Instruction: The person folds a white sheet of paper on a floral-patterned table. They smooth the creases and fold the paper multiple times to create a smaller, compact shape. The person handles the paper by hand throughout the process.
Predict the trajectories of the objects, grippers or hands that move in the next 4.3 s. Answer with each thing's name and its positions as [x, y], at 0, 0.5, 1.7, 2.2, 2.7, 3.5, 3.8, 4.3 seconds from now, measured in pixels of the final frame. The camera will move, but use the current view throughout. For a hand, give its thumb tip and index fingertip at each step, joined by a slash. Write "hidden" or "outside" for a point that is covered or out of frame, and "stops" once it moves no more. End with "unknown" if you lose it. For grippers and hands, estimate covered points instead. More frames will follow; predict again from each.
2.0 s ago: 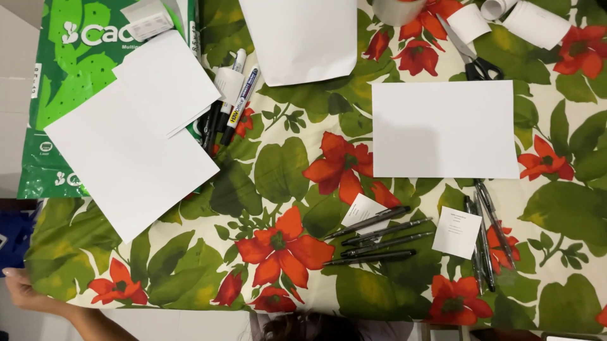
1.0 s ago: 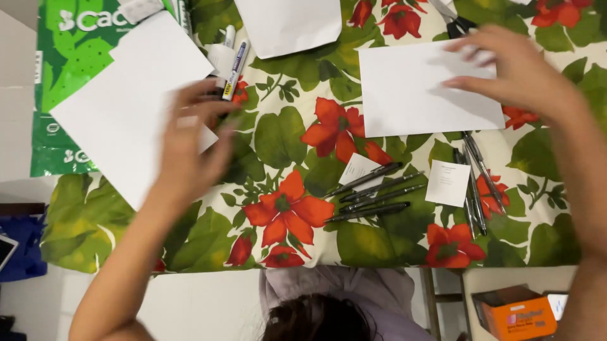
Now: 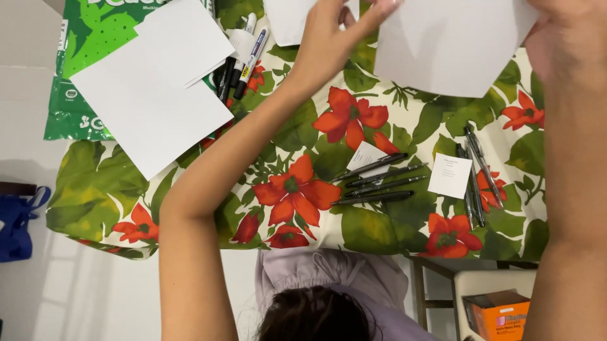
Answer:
white sheet of paper: [451, 40] [468, 33] [405, 67] [406, 70] [405, 68] stops
left hand: [389, 16]/outside [386, 40]/[408, 27] [372, 86]/[374, 88] [370, 81]/[373, 79] [403, 136]/[385, 81] [403, 143]/[389, 89] [402, 145]/[388, 90] [397, 144]/[391, 94]

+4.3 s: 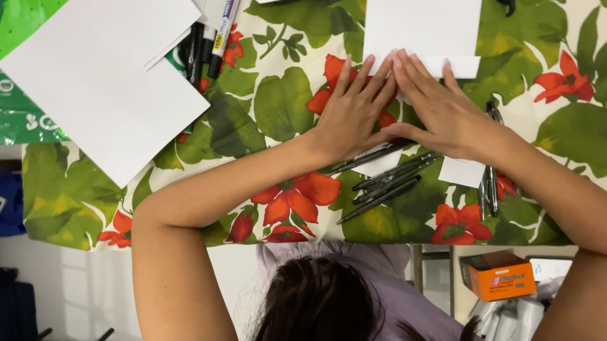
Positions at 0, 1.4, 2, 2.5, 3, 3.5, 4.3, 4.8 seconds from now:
white sheet of paper: [422, 30] [423, 22] [430, 18] [481, 69] [395, 68] [435, 41] [423, 34] [418, 32]
left hand: [406, 135]/[401, 71] [408, 134]/[406, 64] [377, 72]/[378, 3] [414, 50]/[434, 35] [393, 47]/outside [437, 94]/[444, 44] [439, 80]/[438, 19] [438, 83]/[438, 20]
right hand: [391, 124]/[396, 58] [447, 120]/[455, 69] [439, 76]/[448, 56] [560, 70]/[589, 27] [510, 19]/[541, 14] [521, 33]/[546, 11] [459, 90]/[462, 76] [455, 84]/[460, 79]

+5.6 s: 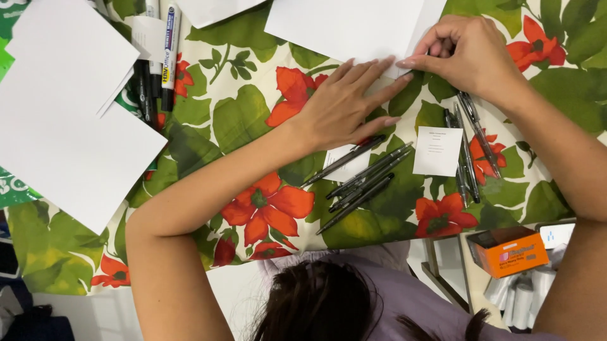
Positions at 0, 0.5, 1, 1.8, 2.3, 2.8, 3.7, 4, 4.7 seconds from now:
white sheet of paper: [358, 21] [356, 22] [357, 18] [361, 6] [355, 13] [423, 19] [420, 122] [430, 131] [439, 137]
left hand: [395, 118]/[405, 77] [396, 122]/[405, 71] [396, 121]/[404, 73] [392, 120]/[404, 74] [400, 131]/[409, 79] outside [544, 35]/[466, 54] [567, 58]/[476, 76] [540, 67]/[467, 85]
right hand: [402, 64]/[418, 60] [411, 67]/[420, 62] [409, 65]/[421, 62] [437, 88]/[426, 39] [432, 0]/outside outside [531, 27]/[536, 4] [517, 41]/[533, 35] [500, 59]/[512, 50]

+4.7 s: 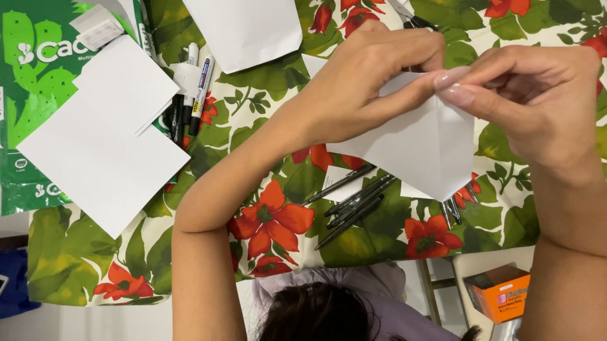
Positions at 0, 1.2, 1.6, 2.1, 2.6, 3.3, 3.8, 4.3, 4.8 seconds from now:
white sheet of paper: [408, 133] [400, 138] [386, 131] [401, 83] [383, 116] [374, 105] [364, 151] [342, 155] [337, 151]
left hand: [443, 68]/[416, 89] [438, 94]/[434, 105] [422, 77]/[394, 83] [385, 33]/[390, 37] [352, 4]/outside [356, 48]/[362, 9] [348, 81]/[361, 58] [323, 95]/[332, 72] [332, 105]/[336, 97]
right hand: [446, 87]/[453, 81] [438, 122]/[442, 112] [433, 99]/[446, 113] [454, 107]/[479, 69] [490, 134]/[465, 66] [419, 44]/[439, 10] [415, 72]/[431, 52] [403, 84]/[410, 72] [417, 85]/[393, 100]

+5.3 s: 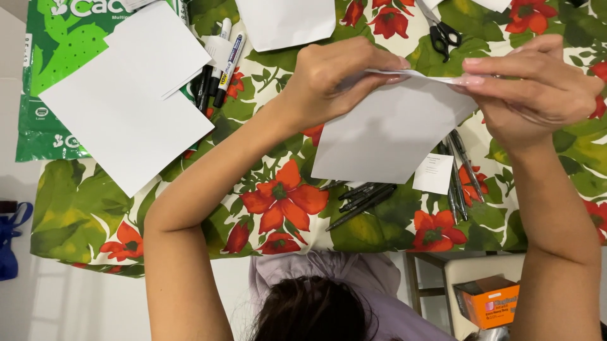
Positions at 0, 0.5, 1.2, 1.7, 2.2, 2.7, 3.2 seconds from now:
white sheet of paper: [389, 123] [382, 124] [381, 125] [382, 118] [397, 115] stops
left hand: [390, 74]/[400, 66] [412, 91]/[412, 40] [385, 73]/[390, 67] [412, 80]/[409, 64] [417, 51]/[389, 72] [444, 52]/[420, 65] [466, 50]/[409, 60]
right hand: [451, 79]/[463, 87] [445, 68]/[435, 75] [434, 75]/[475, 35] [437, 68]/[438, 59] [445, 58]/[449, 51] [467, 41]/[466, 51] [459, 41]/[474, 54]

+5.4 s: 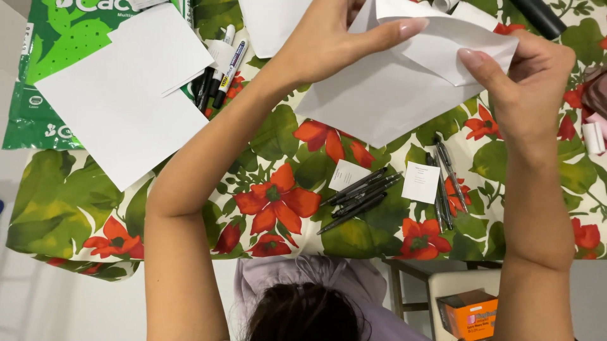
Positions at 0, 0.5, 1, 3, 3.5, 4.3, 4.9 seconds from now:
white sheet of paper: [403, 76] [389, 67] [370, 75] [381, 71] [372, 60] [379, 85] [381, 107]
right hand: [463, 52]/[473, 64] [431, 44]/[452, 15] [410, 33]/[414, 18] outside unknown

